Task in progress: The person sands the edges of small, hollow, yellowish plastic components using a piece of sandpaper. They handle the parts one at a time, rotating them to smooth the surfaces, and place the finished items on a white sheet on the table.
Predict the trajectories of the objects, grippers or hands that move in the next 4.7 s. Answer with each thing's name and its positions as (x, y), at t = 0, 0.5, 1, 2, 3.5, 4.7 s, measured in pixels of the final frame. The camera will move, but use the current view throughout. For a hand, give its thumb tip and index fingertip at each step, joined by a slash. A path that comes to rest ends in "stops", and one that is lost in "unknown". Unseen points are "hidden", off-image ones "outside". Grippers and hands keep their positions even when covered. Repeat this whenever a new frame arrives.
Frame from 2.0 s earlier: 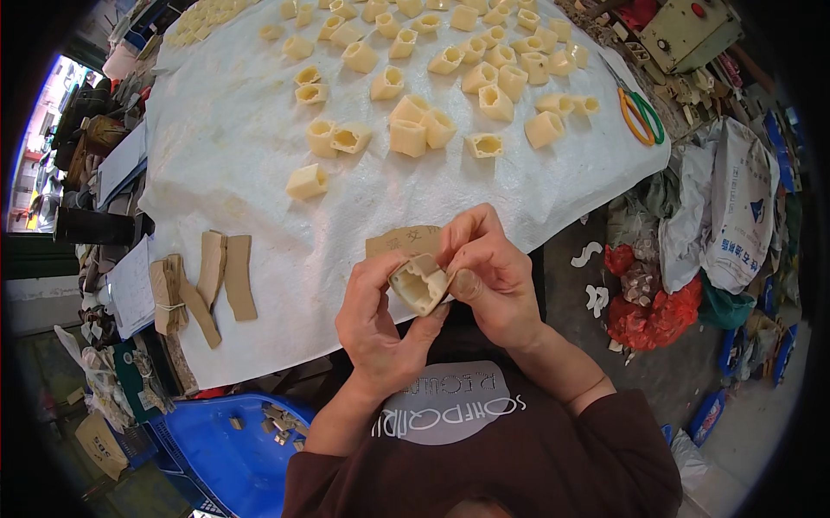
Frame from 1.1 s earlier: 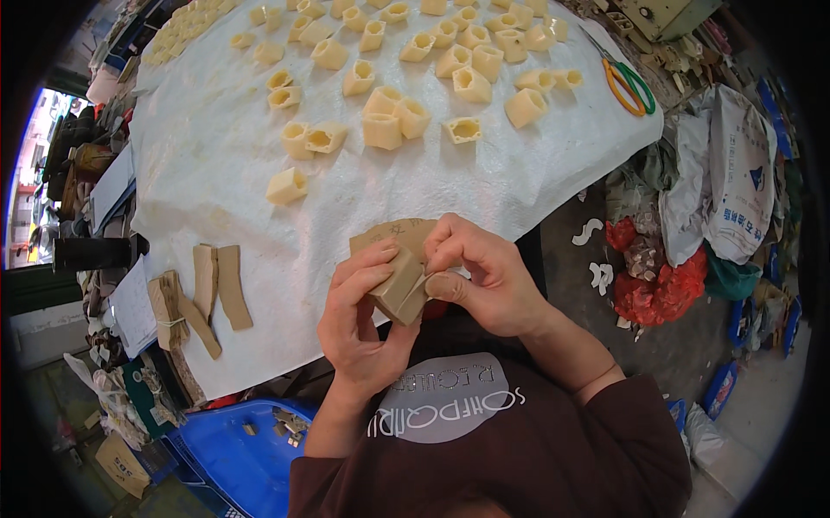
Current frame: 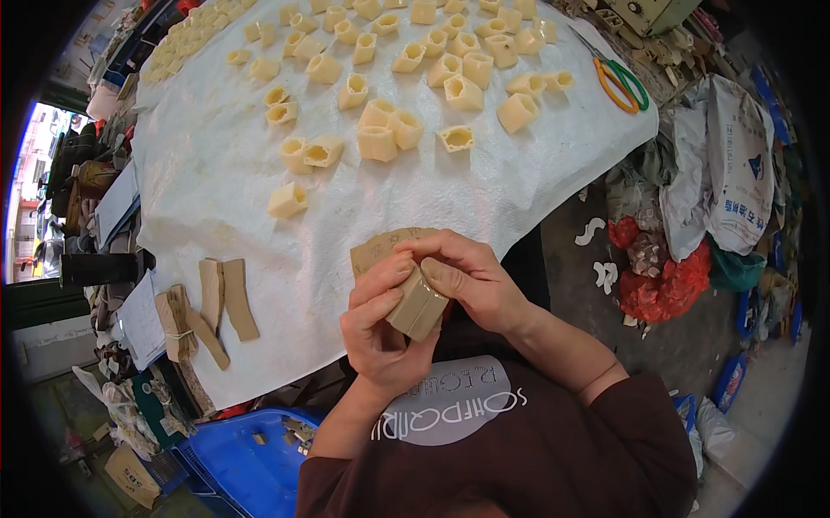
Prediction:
hollow plastic component wrapped in brown paper: (418, 304) (404, 289) (404, 289) (400, 289) (384, 281) (394, 292)
left hand: (443, 307)/(393, 295) (435, 286)/(385, 280) (429, 283)/(389, 285) (429, 290)/(384, 286) (388, 316)/(376, 243) (399, 310)/(415, 262)
right hand: (423, 277)/(397, 244) (424, 270)/(397, 260) (420, 274)/(396, 265) (410, 305)/(397, 271) (452, 266)/(399, 238) (412, 307)/(381, 285)

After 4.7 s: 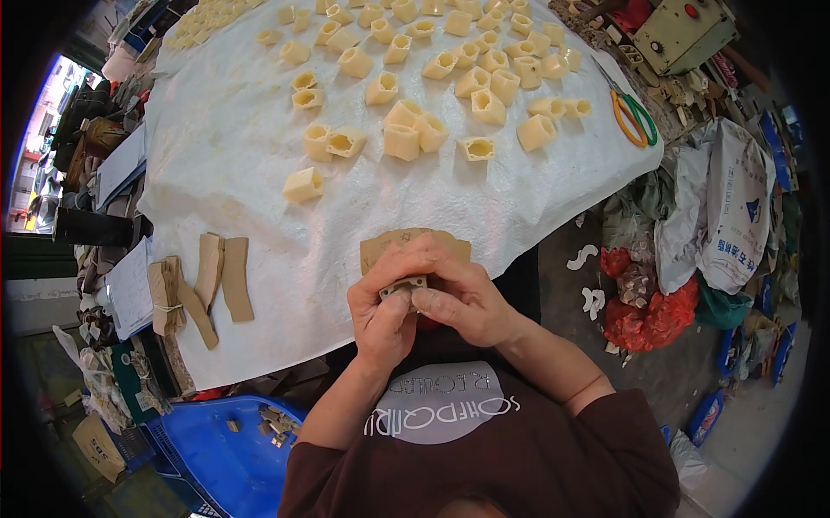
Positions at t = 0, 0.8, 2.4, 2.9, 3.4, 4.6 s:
hollow plastic component wrapped in brown paper: (405, 286) (415, 296) (409, 248) (419, 265) (410, 274) (442, 315)
left hand: (406, 305)/(428, 260) (397, 275)/(422, 239) (400, 275)/(374, 215) (416, 275)/(415, 236) (387, 274)/(411, 245) (423, 298)/(448, 274)
right hand: (422, 302)/(394, 278) (411, 321)/(398, 270) (421, 274)/(419, 226) (433, 276)/(433, 247) (426, 284)/(421, 259) (429, 279)/(430, 294)

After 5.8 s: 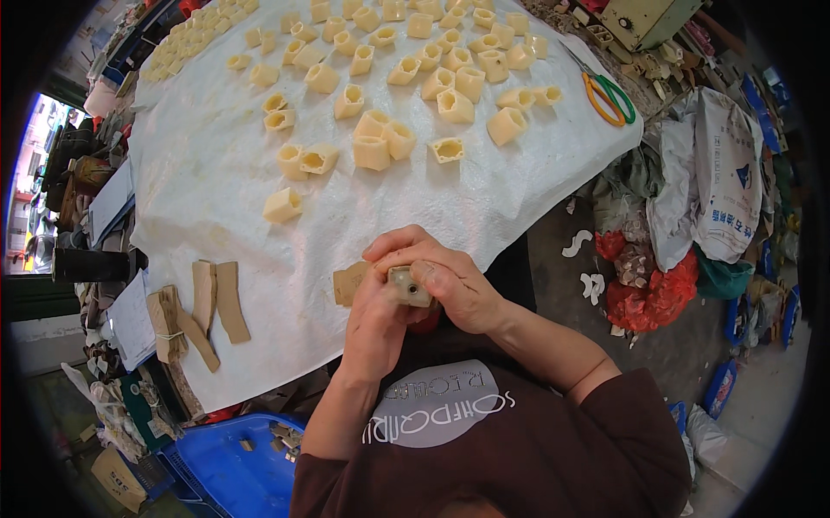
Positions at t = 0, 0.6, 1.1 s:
hollow plastic component wrapped in brown paper: (410, 286) (363, 276) (242, 417)
left hand: (385, 276)/(409, 255) (308, 279)/(352, 251) (235, 425)/(233, 410)
right hand: (418, 272)/(376, 267) (383, 289)/(362, 255) (397, 272)/(381, 254)

